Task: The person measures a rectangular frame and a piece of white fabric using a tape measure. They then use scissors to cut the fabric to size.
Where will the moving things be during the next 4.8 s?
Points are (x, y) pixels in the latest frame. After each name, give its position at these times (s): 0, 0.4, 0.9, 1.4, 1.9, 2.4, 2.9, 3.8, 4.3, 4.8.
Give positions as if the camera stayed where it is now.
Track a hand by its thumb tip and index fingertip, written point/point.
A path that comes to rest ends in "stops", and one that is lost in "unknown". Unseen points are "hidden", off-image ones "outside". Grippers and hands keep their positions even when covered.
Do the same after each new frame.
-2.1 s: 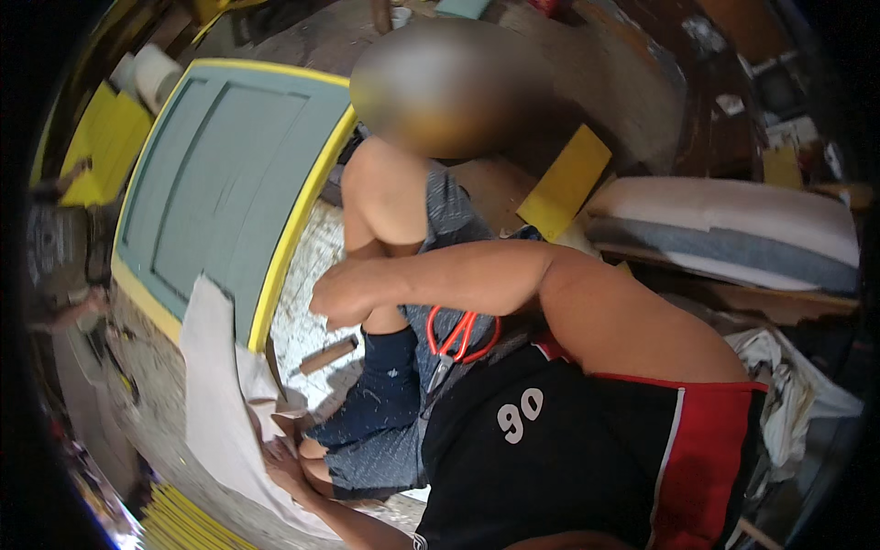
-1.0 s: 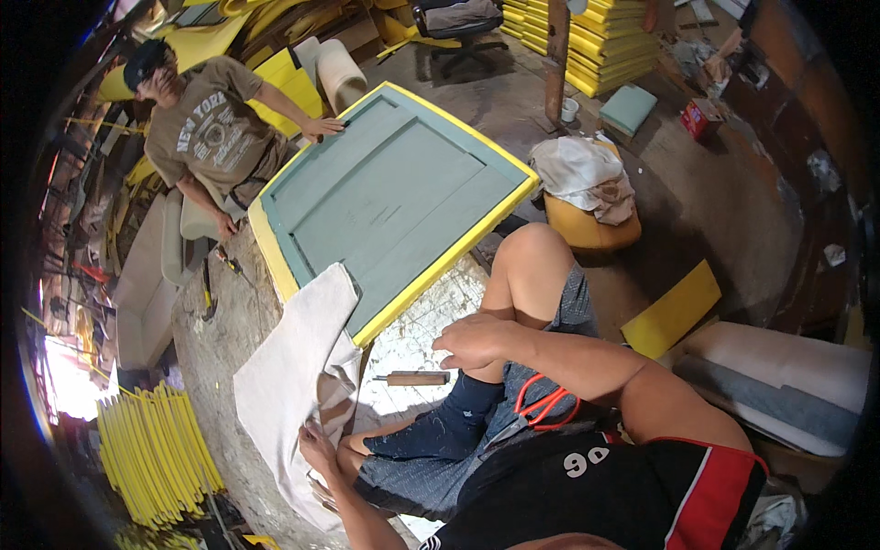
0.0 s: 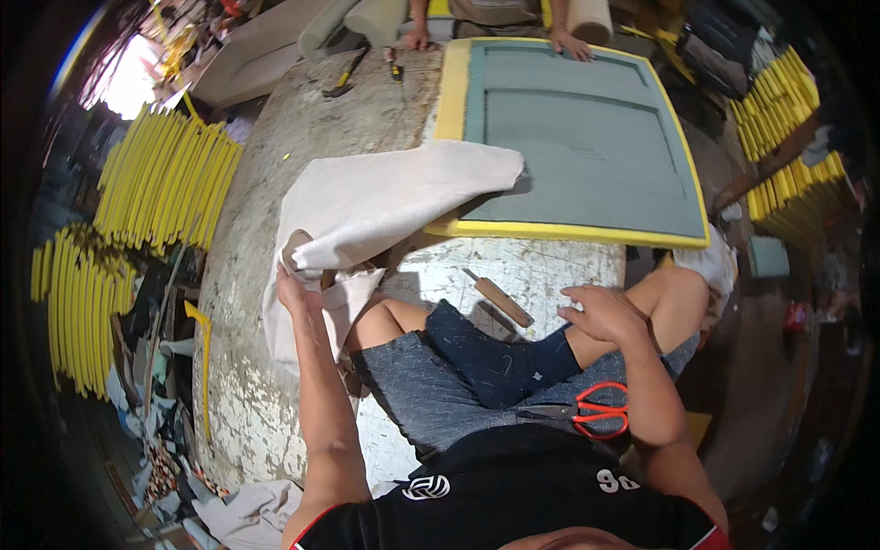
white fabric piece: (360, 220) (311, 233) (339, 224) (401, 215) stops
left hand: (283, 260)/(295, 251) (195, 276)/(188, 264) (373, 258)/(360, 242) unknown
right hand: (565, 311)/(568, 293) (580, 294)/(581, 276) (619, 254)/(623, 245) (612, 245)/(617, 238) (617, 249)/(620, 241) (602, 251)/(608, 250) (602, 242)/(607, 235) stops

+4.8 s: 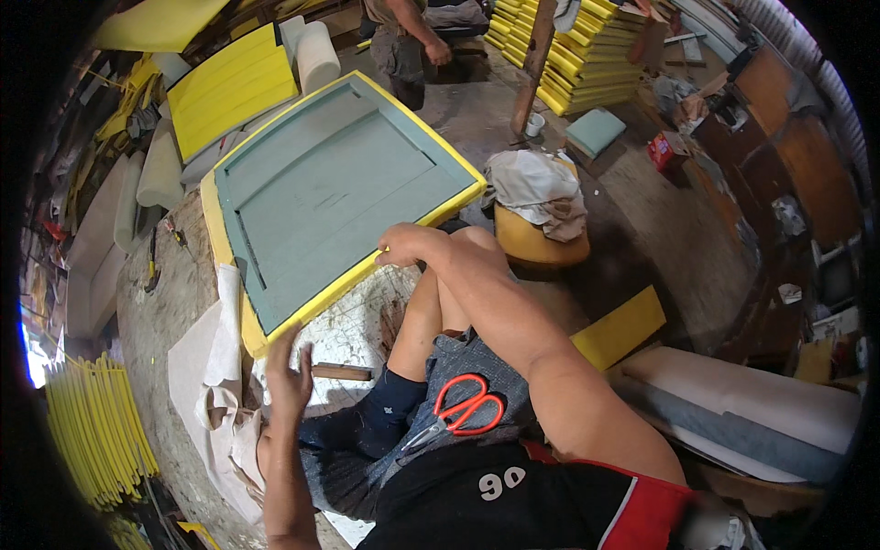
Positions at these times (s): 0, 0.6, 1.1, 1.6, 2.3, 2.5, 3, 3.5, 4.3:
left hand: (311, 358)/(293, 331) (327, 378)/(311, 363) (332, 393)/(324, 375) (299, 513)/(287, 509) outside outside (446, 546)/(455, 547) (411, 549)/outside (450, 535)/(457, 527)
right hand: (379, 266)/(386, 253) (369, 266)/(383, 260) (366, 270)/(370, 263) (415, 246)/(415, 236) (433, 234)/(447, 231) (439, 228)/(455, 225) (433, 237)/(442, 231) (580, 303)/(594, 296) (519, 366)/(526, 364)

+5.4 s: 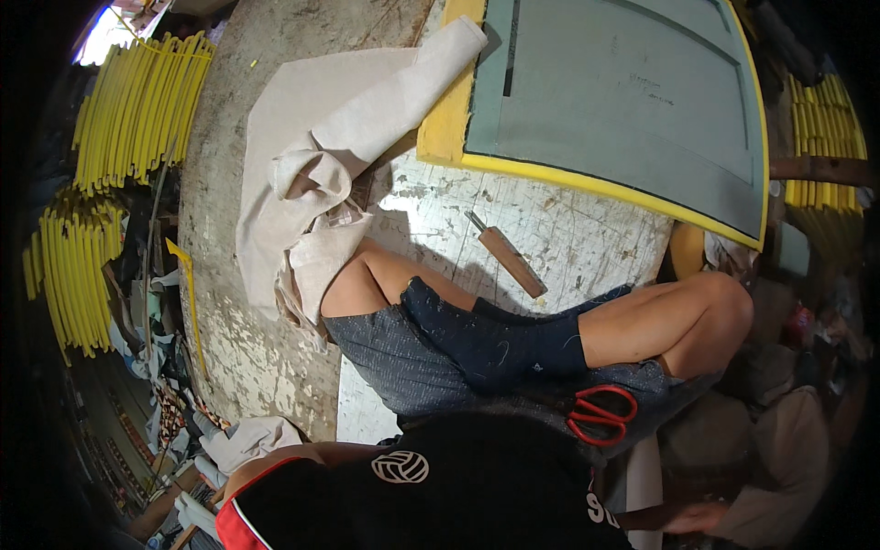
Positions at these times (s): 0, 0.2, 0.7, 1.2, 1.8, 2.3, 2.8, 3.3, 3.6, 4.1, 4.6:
yellow and black tape measure: hidden hidden (619, 493) (700, 455) (681, 445) (727, 335) (447, 84) (507, 376) (594, 386) (583, 355) (564, 361)
left hand: (423, 433)/(429, 431) (427, 440)/(432, 438) (386, 408)/(379, 402) (643, 463)/(676, 422) (677, 475)/(684, 463) (729, 367)/(731, 361) (425, 97)/(507, 93) (519, 386)/(523, 351) (561, 392)/(597, 376) (575, 312)/(582, 298) (541, 265)/(552, 267)
right hand: (601, 266)/(606, 263) (599, 272)/(604, 268) (627, 494)/(637, 491) (703, 462)/(709, 457) (569, 492)/(568, 489) (589, 500)/(587, 502) (644, 414)/(654, 402) (596, 283)/(589, 262) (626, 337)/(592, 315) (573, 346)/(583, 333) (569, 342)/(571, 307)

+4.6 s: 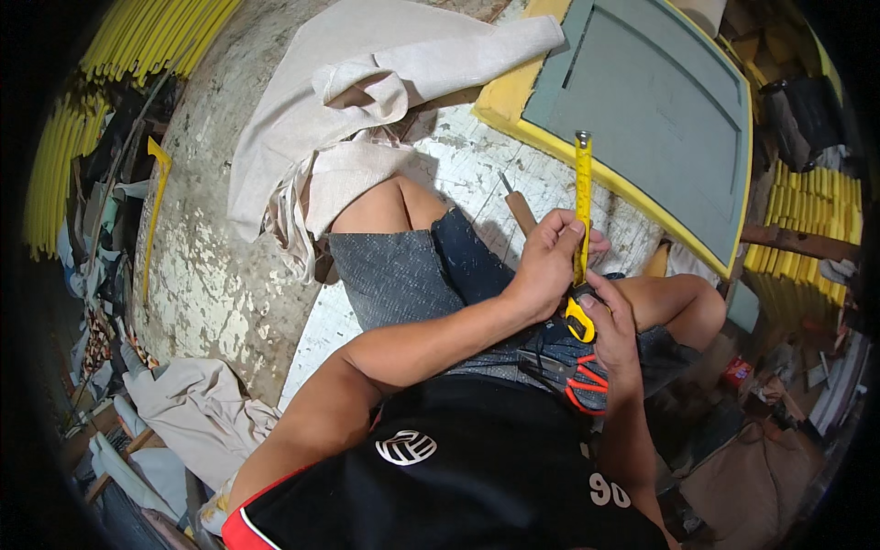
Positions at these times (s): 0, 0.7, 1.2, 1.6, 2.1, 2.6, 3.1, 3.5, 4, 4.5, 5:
white fabric piece: (351, 103) (351, 103) (351, 103) (351, 103) (351, 103) (351, 103) (351, 103) (351, 103) (351, 103) (337, 102) (333, 143)
gray rectangular frame with yellow foam edges: (646, 117) (629, 99) (637, 104) (637, 94) (643, 94) (654, 106) (656, 108) (650, 97) (625, 93) (626, 100) (626, 100)
yellow and black tape measure: (579, 318) (700, 196) (713, 145) (702, 144) (675, 112) (667, 76) (665, 63) (652, 86) (662, 248) (612, 259) (537, 301)
left hand: (579, 222)/(587, 226) (543, 140)/(548, 126) (551, 95)/(558, 81) (555, 85)/(562, 77) (562, 82)/(565, 78) (560, 83)/(565, 70) (558, 82)/(560, 66) (562, 82)/(568, 69) (522, 106)/(522, 99) (321, 170)/(310, 164) (347, 274)/(354, 253)
right hand: (584, 302)/(583, 274) (699, 209)/(693, 178) (719, 155)/(698, 114) (708, 156)/(693, 119) (677, 122)/(669, 93) (670, 83)/(661, 57) (674, 79)/(659, 48) (663, 105)/(652, 82) (654, 248)/(650, 225) (618, 246)/(616, 221) (527, 312)/(522, 275)

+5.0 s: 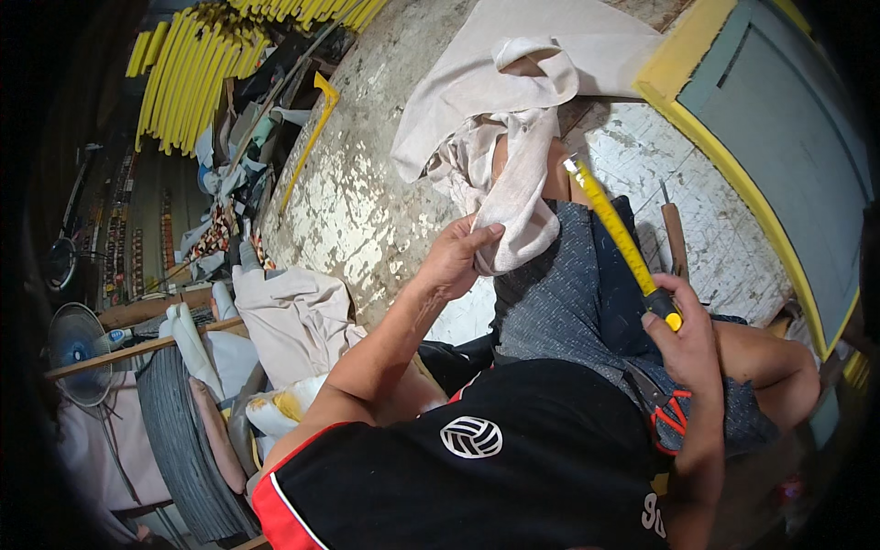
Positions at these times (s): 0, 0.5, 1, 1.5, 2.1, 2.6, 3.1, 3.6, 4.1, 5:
yellow and black tape measure: (664, 312) (630, 285) (637, 282) (635, 282) (631, 283) stops
left hand: (499, 229)/(509, 214) (495, 214)/(506, 188) (492, 211)/(513, 197) (494, 216)/(512, 196) (512, 231)/(516, 200) (519, 238)/(520, 205) (502, 213)/(512, 208) (503, 215)/(508, 197) (503, 221)/(515, 199) unknown
right hand: (652, 319)/(658, 282) (621, 294)/(623, 256) (628, 290)/(629, 251) (628, 289)/(630, 248) (624, 291)/(627, 251) stops

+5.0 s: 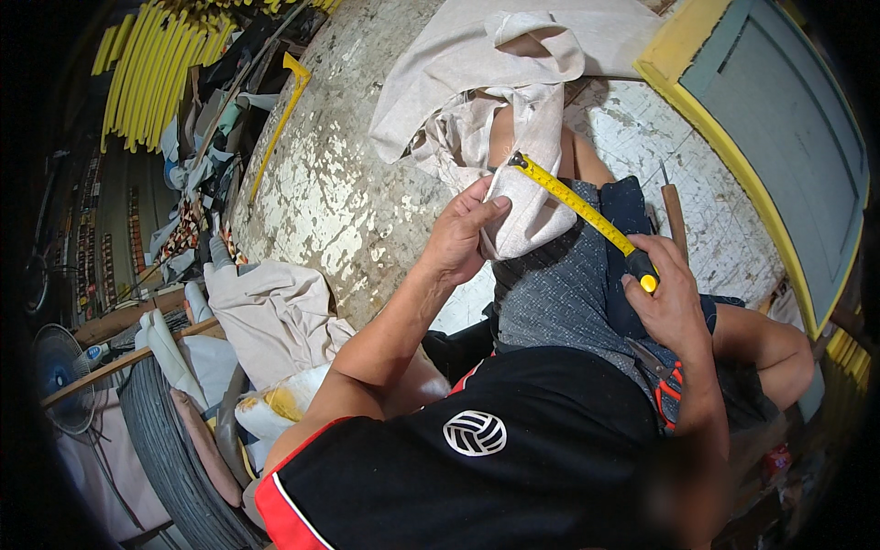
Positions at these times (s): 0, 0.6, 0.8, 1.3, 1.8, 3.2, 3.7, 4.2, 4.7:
white fabric piece: (497, 91) (497, 90) (501, 80) (533, 61) (510, 77) stops
gray rectangular frame with yellow foam edges: (773, 135) (773, 135) (773, 135) (773, 135) (772, 120) (780, 123) (784, 118) (782, 116) (778, 131)
yellow and black tape measure: (640, 272) (638, 272) (633, 272) (812, 260) (816, 286) (805, 280) (802, 280) stops

